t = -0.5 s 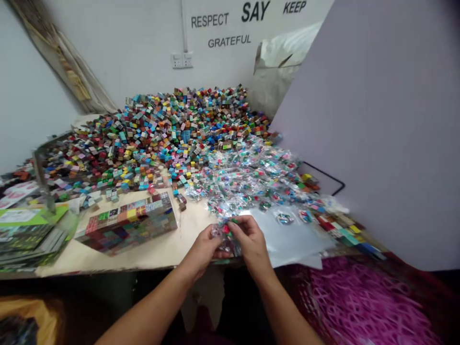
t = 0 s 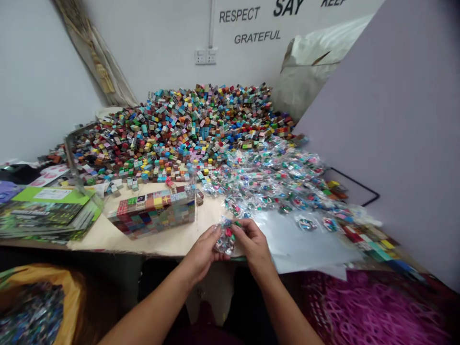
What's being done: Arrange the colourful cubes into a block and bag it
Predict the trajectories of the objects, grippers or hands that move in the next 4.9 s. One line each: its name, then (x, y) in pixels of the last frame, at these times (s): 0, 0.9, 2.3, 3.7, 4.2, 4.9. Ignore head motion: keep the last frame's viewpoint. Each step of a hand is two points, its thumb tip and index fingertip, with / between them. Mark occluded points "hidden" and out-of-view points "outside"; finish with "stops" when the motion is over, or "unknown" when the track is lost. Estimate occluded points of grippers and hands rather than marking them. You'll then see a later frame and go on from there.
bunch of small clear packets of colourful parts: (226, 240) (214, 240) (211, 245) (179, 263) (143, 123) (119, 199)
left hand: (224, 226)/(228, 228) (213, 227)/(215, 228) (212, 232)/(213, 233) (183, 241)/(186, 251) (104, 211)/(110, 186) (93, 199)/(95, 209)
right hand: (232, 226)/(233, 226) (247, 224)/(243, 220) (233, 218)/(227, 211) (188, 268)/(174, 262) (143, 138)/(143, 127) (117, 193)/(111, 200)

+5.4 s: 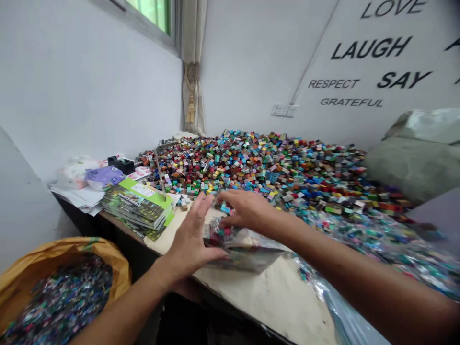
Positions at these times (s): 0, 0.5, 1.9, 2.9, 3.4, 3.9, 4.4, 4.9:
left hand: (230, 251)/(215, 200) (227, 241)/(209, 207) (228, 238)/(219, 211) (227, 241)/(218, 215) (226, 240)/(219, 222) (226, 241)/(219, 223) (225, 243)/(220, 220) (226, 245)/(218, 211)
right hand: (222, 222)/(218, 207) (228, 228)/(218, 219) (228, 228)/(221, 227) (230, 230)/(225, 233) (250, 227)/(239, 225) (250, 245)/(234, 221) (242, 232)/(229, 219) (230, 233)/(215, 228)

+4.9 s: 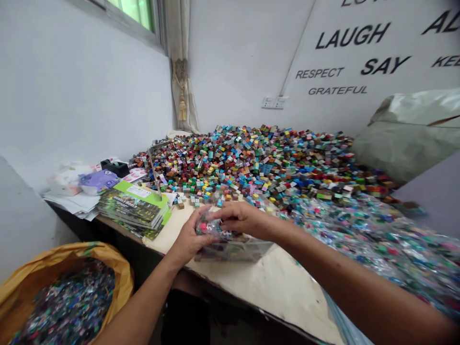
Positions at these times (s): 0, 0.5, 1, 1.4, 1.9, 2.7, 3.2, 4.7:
bunch of small clear packets of colourful parts: (212, 227) (214, 228) (216, 227) (215, 223) (211, 228) (212, 225) (213, 230) (226, 223)
left hand: (220, 237)/(211, 206) (215, 229)/(212, 208) (220, 237)/(212, 207) (222, 237)/(215, 210) (220, 237)/(213, 211) (218, 241)/(207, 202) (204, 246)/(188, 210) (307, 289)/(310, 288)
right hand: (223, 226)/(209, 223) (222, 225)/(206, 226) (224, 223)/(205, 223) (225, 224)/(206, 223) (223, 225)/(205, 224) (225, 226)/(205, 224) (225, 226)/(205, 222) (409, 310)/(383, 294)

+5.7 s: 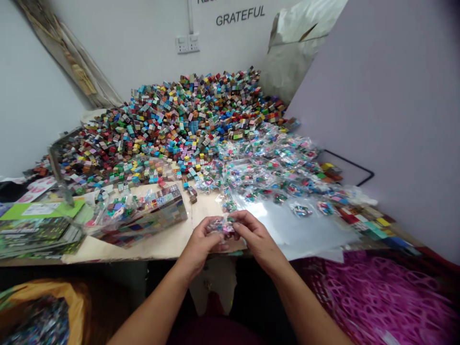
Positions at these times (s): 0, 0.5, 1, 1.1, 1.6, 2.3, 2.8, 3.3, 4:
bunch of small clear packets of colourful parts: (224, 228) (218, 237) (217, 241) (217, 237) (207, 235) (207, 235) (198, 233) (200, 233) (202, 235)
left hand: (228, 233)/(224, 222) (223, 232)/(223, 226) (220, 234)/(223, 233) (216, 232)/(218, 230) (207, 229)/(207, 228) (215, 237)/(207, 231) (203, 236)/(195, 226) (206, 235)/(198, 227) (207, 238)/(198, 231)
right hand: (233, 222)/(231, 218) (224, 235)/(222, 232) (222, 231)/(221, 229) (230, 220)/(227, 216) (234, 219)/(226, 218) (228, 234)/(220, 241) (227, 198)/(218, 192) (228, 206)/(229, 196) (228, 228)/(221, 222)

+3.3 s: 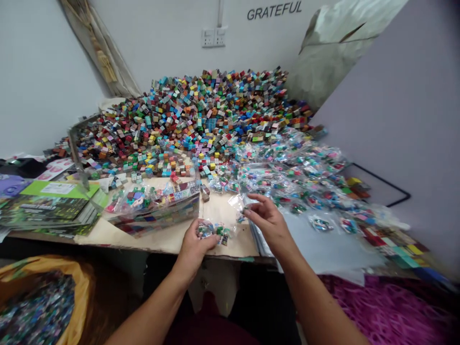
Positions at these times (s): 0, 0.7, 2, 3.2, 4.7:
left hand: (220, 236)/(210, 226) (220, 238)/(210, 230) (218, 241)/(210, 231) (215, 233)/(207, 224) (213, 251)/(216, 236)
right hand: (246, 209)/(247, 198) (242, 231)/(235, 224) (232, 237)/(228, 237) (224, 240)/(220, 234) (239, 222)/(232, 211)

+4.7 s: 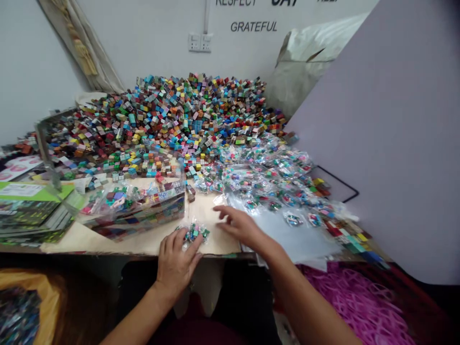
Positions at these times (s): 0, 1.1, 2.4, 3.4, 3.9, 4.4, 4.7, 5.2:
bunch of small clear packets of colourful parts: (195, 235) (186, 238) (186, 235) (176, 235) (177, 239) (180, 242) (178, 239) (214, 180)
left hand: (198, 249)/(201, 234) (190, 255)/(193, 247) (179, 245)/(188, 237) (171, 248)/(178, 240) (172, 251)/(177, 243) (176, 252)/(179, 240) (176, 247)/(178, 237) (106, 193)/(107, 174)
right hand: (223, 220)/(217, 209) (196, 234)/(184, 236) (196, 238)/(189, 233) (188, 239)/(178, 230) (188, 238)/(178, 232) (190, 241)/(180, 237) (188, 239)/(179, 235) (213, 179)/(215, 168)

